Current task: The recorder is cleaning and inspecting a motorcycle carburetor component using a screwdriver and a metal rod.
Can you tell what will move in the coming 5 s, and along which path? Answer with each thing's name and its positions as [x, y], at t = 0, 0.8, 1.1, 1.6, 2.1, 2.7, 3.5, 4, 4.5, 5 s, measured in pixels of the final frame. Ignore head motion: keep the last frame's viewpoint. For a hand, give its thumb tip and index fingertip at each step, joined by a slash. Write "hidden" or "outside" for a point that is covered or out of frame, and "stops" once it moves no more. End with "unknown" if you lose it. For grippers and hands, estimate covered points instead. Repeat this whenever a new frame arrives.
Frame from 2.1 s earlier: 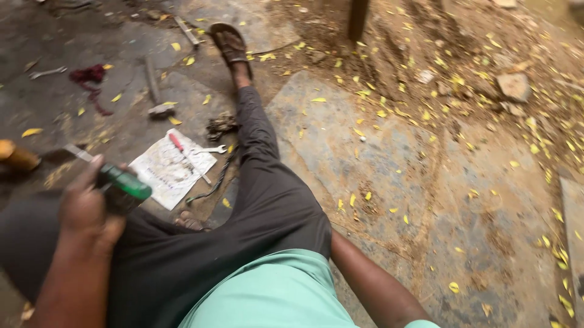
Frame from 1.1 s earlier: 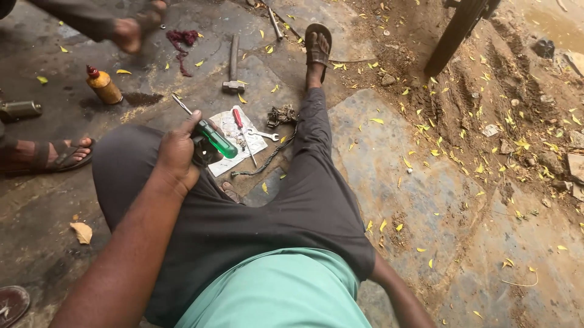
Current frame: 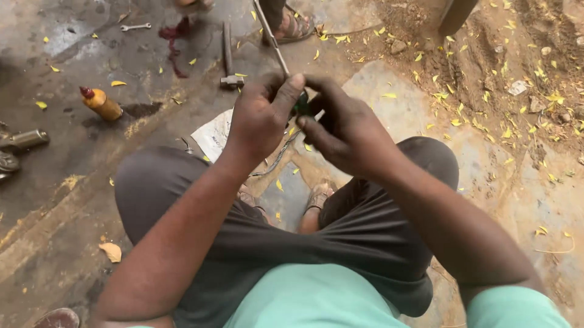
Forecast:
green-handled screwdriver: [292, 84] [293, 91] [290, 94] [287, 97] [292, 117] [290, 114] [292, 106] [287, 104] [282, 110] [284, 122]
small black carburetor component: [233, 129] [241, 93] [243, 91] [246, 91] [251, 99] [248, 99] [239, 83] [247, 91] [249, 95] [248, 98]
left hand: [297, 76]/[303, 94] [221, 51]/[247, 74] [228, 48]/[254, 75] [234, 54]/[253, 82] [247, 70]/[257, 89] [240, 67]/[253, 87] [226, 55]/[247, 64] [239, 62]/[254, 71] [242, 75]/[254, 85] [241, 83]/[251, 93]
right hand: [302, 122]/[299, 80] [299, 102]/[294, 86] [296, 104]/[291, 89] [293, 107]/[286, 93] [295, 121]/[287, 115] [289, 120]/[290, 110] [296, 117]/[291, 101] [290, 114]/[284, 99] [292, 127]/[276, 106] [287, 135]/[280, 115]

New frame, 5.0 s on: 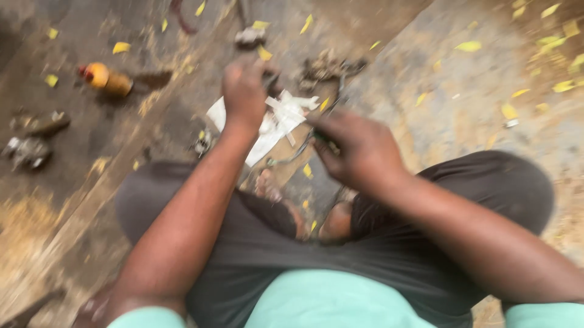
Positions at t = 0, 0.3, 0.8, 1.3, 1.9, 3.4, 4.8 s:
green-handled screwdriver: [312, 130] [310, 125] [316, 119] [323, 124] [327, 122] [332, 126] [344, 119]
small black carburetor component: [270, 83] [280, 90] [281, 83] [282, 83] [291, 91] [296, 101] [276, 97]
left hand: [260, 64]/[274, 75] [273, 68]/[287, 78] [271, 62]/[287, 70] [274, 63]/[289, 72] [288, 66]/[296, 77] [298, 75]/[301, 87] [273, 65]/[279, 72]
right hand: [315, 146]/[308, 120] [316, 138]/[309, 117] [320, 136]/[308, 115] [317, 135]/[312, 117] [325, 136]/[324, 114] [328, 143]/[328, 120] [341, 134]/[337, 112]

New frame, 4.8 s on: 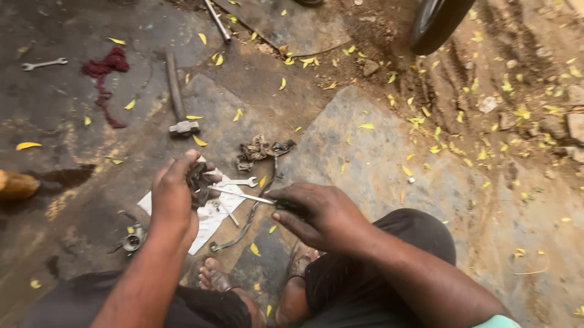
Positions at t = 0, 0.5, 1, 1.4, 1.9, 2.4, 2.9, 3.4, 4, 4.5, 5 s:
small black carburetor component: [200, 184] [198, 181] [198, 173] [206, 180] [208, 181] [209, 179] [211, 180] stops
left hand: [195, 155]/[201, 160] [190, 150]/[195, 151] [184, 145]/[197, 152] [192, 145]/[205, 160] [195, 146]/[210, 164] [196, 146]/[207, 164] [200, 147]/[208, 164] [202, 148]/[210, 165] stops

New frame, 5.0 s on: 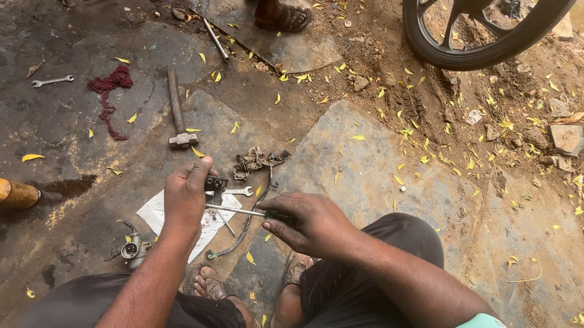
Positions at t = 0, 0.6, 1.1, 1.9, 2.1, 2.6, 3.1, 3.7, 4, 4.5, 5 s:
green-handled screwdriver: [265, 215] [265, 214] [267, 213] [279, 200] [281, 196] [253, 197] [252, 206] [248, 203] [248, 214] [243, 207] [243, 208]
small black carburetor component: [214, 191] [215, 190] [203, 183] [191, 170] [195, 173] [200, 180] [181, 174] [191, 180] [189, 180] [190, 180] [185, 181]
left hand: [208, 159]/[214, 176] [209, 159]/[216, 177] [193, 155]/[203, 169] [181, 147]/[192, 149] [179, 151]/[195, 158] [184, 153]/[202, 161] [194, 162]/[192, 169] [197, 168]/[193, 176] [196, 167]/[194, 175] [197, 173]/[194, 180] [191, 170]/[189, 177]
right hand: [265, 227]/[262, 208] [265, 227]/[262, 207] [274, 232]/[264, 208] [348, 281]/[348, 239] [286, 212]/[284, 190] [254, 206]/[254, 193] [256, 205]/[248, 201] [247, 216]/[241, 197] [246, 217]/[234, 203] [246, 225]/[232, 198] [239, 221]/[230, 198]

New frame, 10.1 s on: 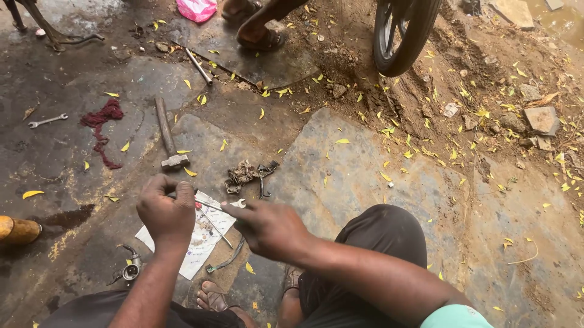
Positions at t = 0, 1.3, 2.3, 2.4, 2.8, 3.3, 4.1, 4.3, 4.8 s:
small black carburetor component: [172, 194] [170, 196] [168, 200] [168, 200] [164, 200] [159, 199] [177, 199] [174, 200] [179, 201]
left hand: [179, 185]/[178, 193] [181, 187]/[181, 194] [177, 189]/[178, 196] [179, 189]/[178, 196] [175, 188]/[175, 196] [169, 185]/[173, 195] [167, 188]/[172, 192] stops
right hand: [234, 228]/[223, 209] [238, 222]/[231, 207] [234, 225]/[233, 215] [235, 227]/[233, 217] [235, 229]/[230, 214] [244, 224]/[235, 204] [236, 233]/[240, 221] [239, 230]/[237, 217] [239, 228]/[245, 216]

